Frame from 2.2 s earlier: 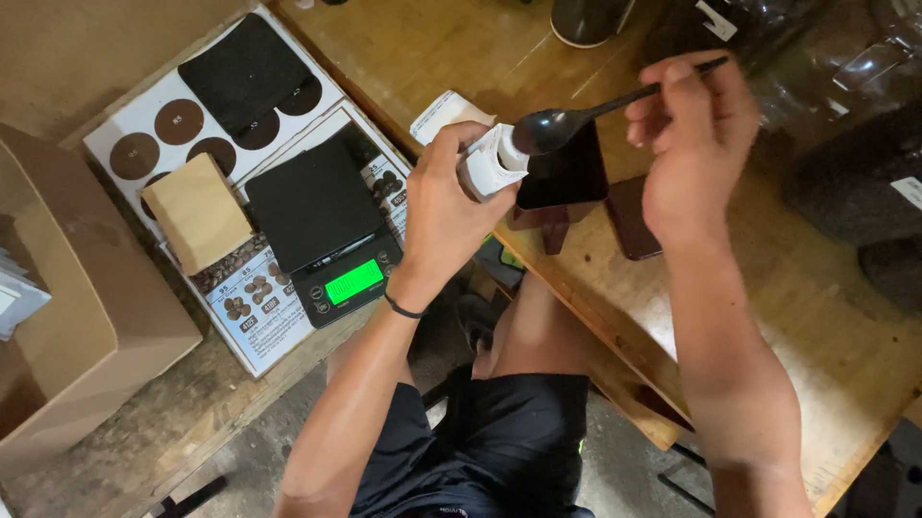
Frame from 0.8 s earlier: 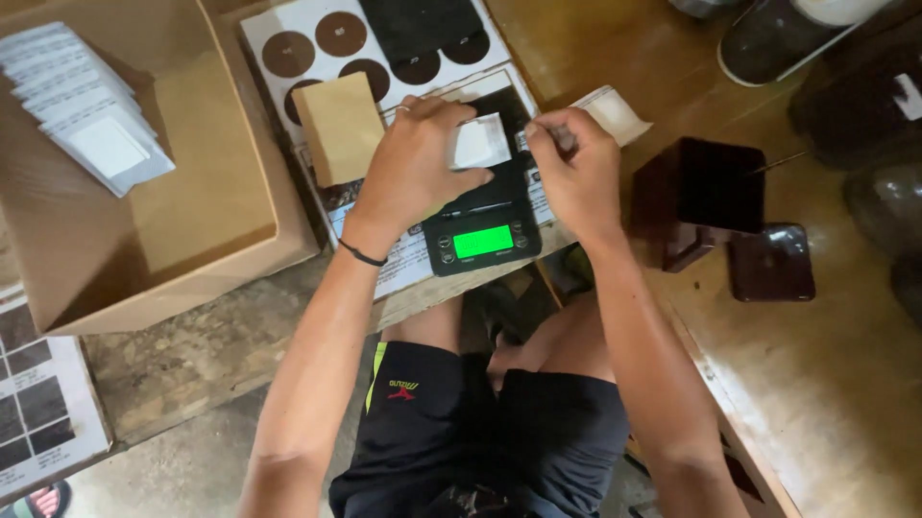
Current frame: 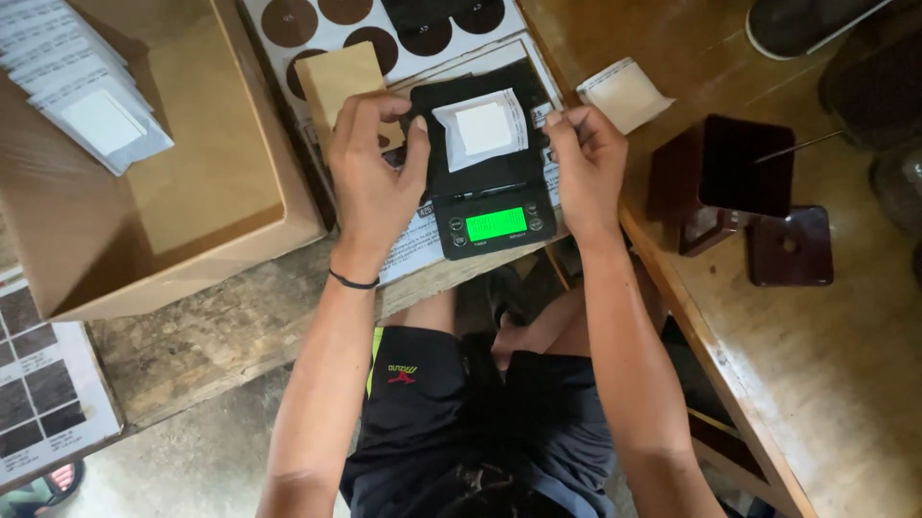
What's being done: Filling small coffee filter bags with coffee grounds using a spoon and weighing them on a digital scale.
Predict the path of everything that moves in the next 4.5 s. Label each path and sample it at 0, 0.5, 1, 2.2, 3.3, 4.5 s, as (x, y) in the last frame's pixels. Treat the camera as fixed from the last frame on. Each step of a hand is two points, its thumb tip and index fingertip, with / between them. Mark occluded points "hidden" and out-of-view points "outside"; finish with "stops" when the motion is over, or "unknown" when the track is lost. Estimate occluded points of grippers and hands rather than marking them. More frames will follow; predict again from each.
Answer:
white coffee filter bag: (481, 129) (481, 129) (481, 125) (458, 113) (226, 186) (72, 132)
left hand: (412, 118)/(406, 113) (430, 127)/(421, 110) (451, 127)/(437, 91) (467, 152)/(449, 109) (177, 182)/(195, 170) (152, 199)/(156, 181)
right hand: (553, 116)/(553, 142) (549, 115)/(544, 130) (503, 113)/(511, 111) (453, 158)/(471, 139) (240, 156)/(245, 149) (93, 138)/(78, 117)

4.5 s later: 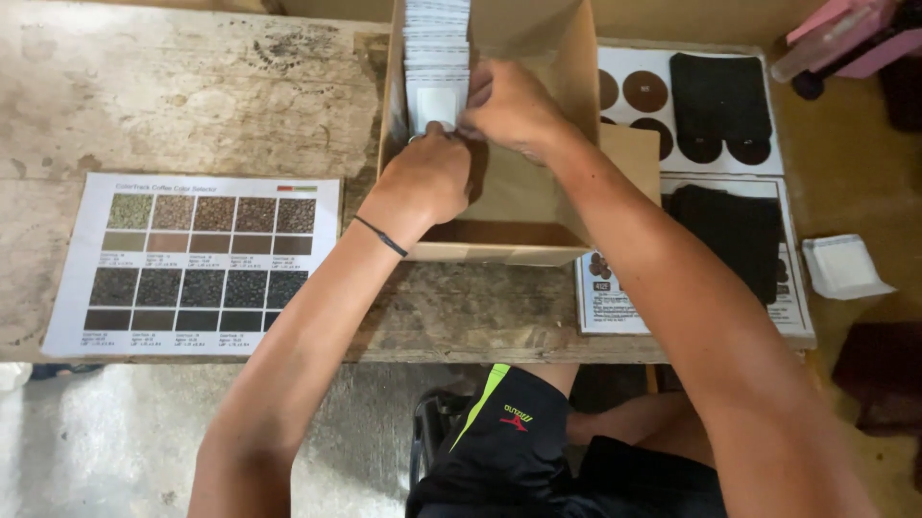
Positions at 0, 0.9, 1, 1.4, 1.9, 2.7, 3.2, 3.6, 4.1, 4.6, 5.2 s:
white coffee filter bag: (436, 109) (454, 126) stops
white coffee filter bag: (844, 268) (844, 268) (844, 268) (846, 260) (829, 258) (850, 260) (870, 277) (862, 278) (832, 275) (823, 282) (837, 269)
left hand: (460, 183)/(459, 168) (724, 220)/(724, 220) (812, 265)/(822, 265) (853, 304)/(846, 300) (846, 289)/(838, 289) (857, 289)/(853, 295) (915, 297)/outside (898, 286)/outside (877, 279)/(869, 273) (856, 269)/(848, 270) (873, 274)/(861, 275)
right hand: (462, 124)/(458, 104) (812, 250)/(804, 266) (895, 266)/(870, 296) (854, 287)/(864, 272) (836, 278)/(838, 285) (873, 275)/(868, 289) outside outside (907, 297)/(919, 297) (893, 299)/(884, 302) outside

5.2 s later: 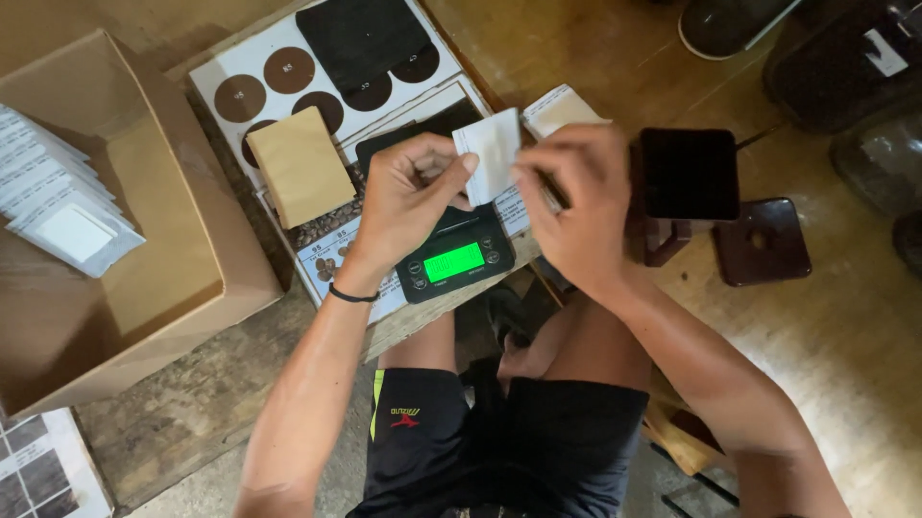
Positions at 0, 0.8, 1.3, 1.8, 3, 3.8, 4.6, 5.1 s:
white coffee filter bag: (488, 155) (480, 171) (481, 167) (492, 176) (498, 199) (504, 214) (507, 219) (516, 222)
left hand: (474, 160)/(475, 162) (489, 184)/(491, 174) (492, 184)/(491, 178) (496, 195)/(491, 191) (496, 205)/(508, 157) (529, 218)/(520, 181) (525, 263)/(526, 180) (523, 279)/(533, 187)
right hand: (519, 160)/(519, 154) (512, 177)/(502, 167) (482, 211)/(495, 173) (515, 188)/(516, 175) (517, 202)/(517, 217) (507, 237)/(523, 242) (471, 264)/(510, 240) (486, 257)/(519, 233)

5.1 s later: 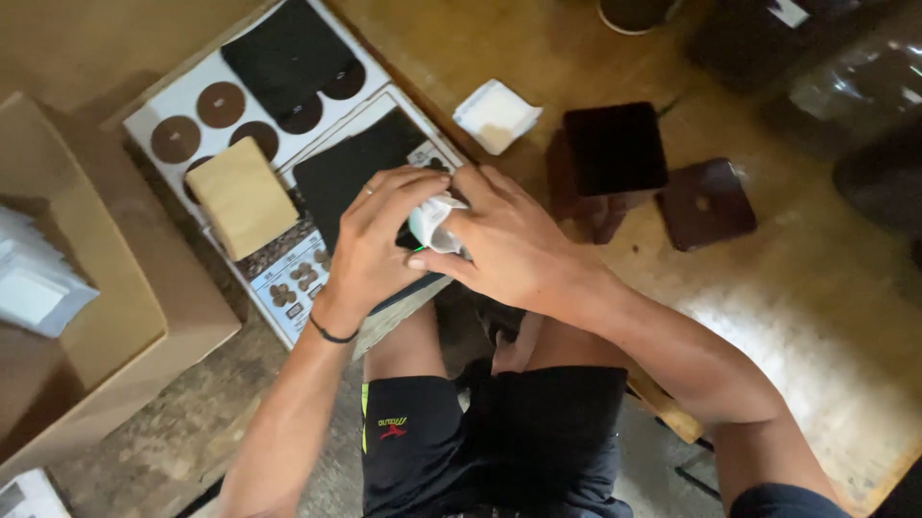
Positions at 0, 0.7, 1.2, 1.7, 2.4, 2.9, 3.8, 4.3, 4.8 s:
black long-handled spoon: (663, 112) (676, 103) (664, 107) (656, 120) (644, 125) (659, 107) (641, 110) (650, 126) (682, 101)
white coffee filter bag: (436, 222) (501, 192) (546, 185) (548, 186) (563, 184) (561, 165) (577, 149) (579, 152) (550, 153)
left hand: (438, 276)/(445, 185) (537, 205)/(518, 165) (582, 205)/(552, 172) (577, 207)/(553, 169) (591, 210)/(564, 163) (594, 186)/(556, 159) (612, 174)/(571, 128) (604, 176)/(576, 120) (572, 164)/(548, 141)
right hand: (416, 260)/(450, 231) (654, 108)/(683, 90) (652, 101)/(645, 110) (641, 122)/(631, 113) (641, 113)/(631, 128) (688, 70)/(687, 84) (663, 87)/(656, 90) (676, 104)/(660, 109) (707, 71)/(696, 88)

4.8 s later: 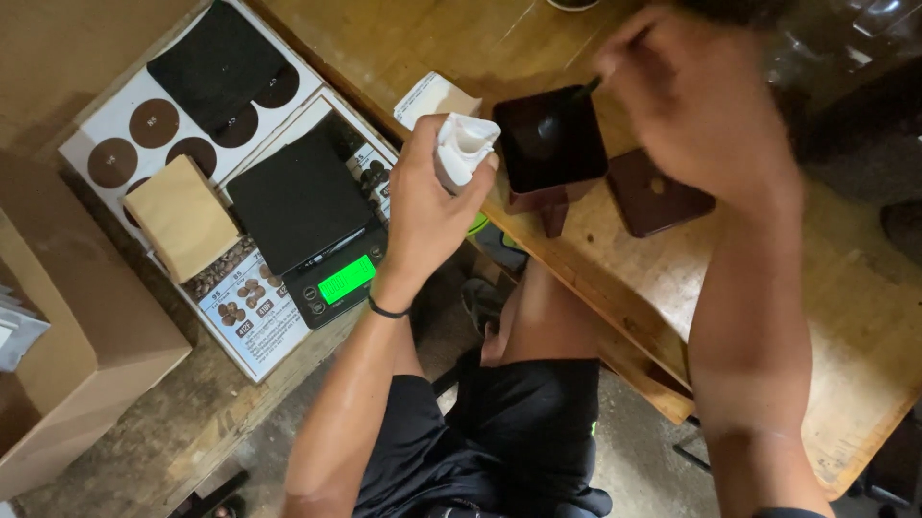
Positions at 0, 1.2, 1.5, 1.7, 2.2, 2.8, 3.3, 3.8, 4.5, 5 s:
black long-handled spoon: (591, 86) (592, 80) (607, 58) (581, 67) (532, 106) (553, 114) (598, 73) (539, 103) (563, 116) hidden
white coffee filter bag: (465, 151) (477, 145) (483, 142) (492, 140) (473, 148) (466, 157) (466, 147) (484, 145) (473, 154) (431, 155)
left hand: (488, 160)/(462, 138) (503, 173)/(470, 131) (506, 172)/(474, 130) (508, 168)/(484, 125) (501, 163)/(472, 123) (496, 170)/(464, 137) (497, 163)/(468, 130) (510, 164)/(481, 130) (507, 165)/(469, 132) (473, 157)/(433, 155)
right hand: (609, 53)/(604, 71) (629, 31)/(618, 43) outside/(664, 11) (627, 18)/(616, 26) (570, 84)/(562, 87) (548, 98)/(544, 110) (633, 20)/(624, 27) (558, 84)/(548, 87) (557, 106)/(549, 106) (525, 88)/(533, 69)

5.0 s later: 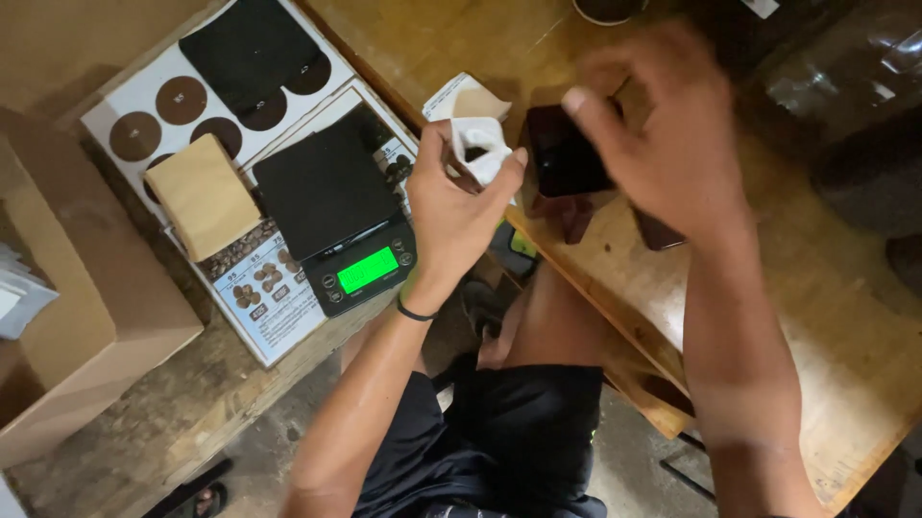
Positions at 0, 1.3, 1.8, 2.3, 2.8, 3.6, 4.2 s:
white coffee filter bag: (478, 150) (266, 194) (297, 195) stops
left hand: (516, 155)/(476, 151) (260, 178)/(243, 158) (230, 172)/(218, 154) (216, 169)/(216, 166) (229, 173)/(229, 171) (293, 204)/(260, 180) (305, 225)/(267, 181)
right hand: (578, 92)/(588, 73) (306, 185)/(320, 187) (332, 175)/(351, 180) (374, 138)/(391, 171) (378, 149)/(397, 181) (365, 156)/(384, 187) (322, 174)/(334, 175)

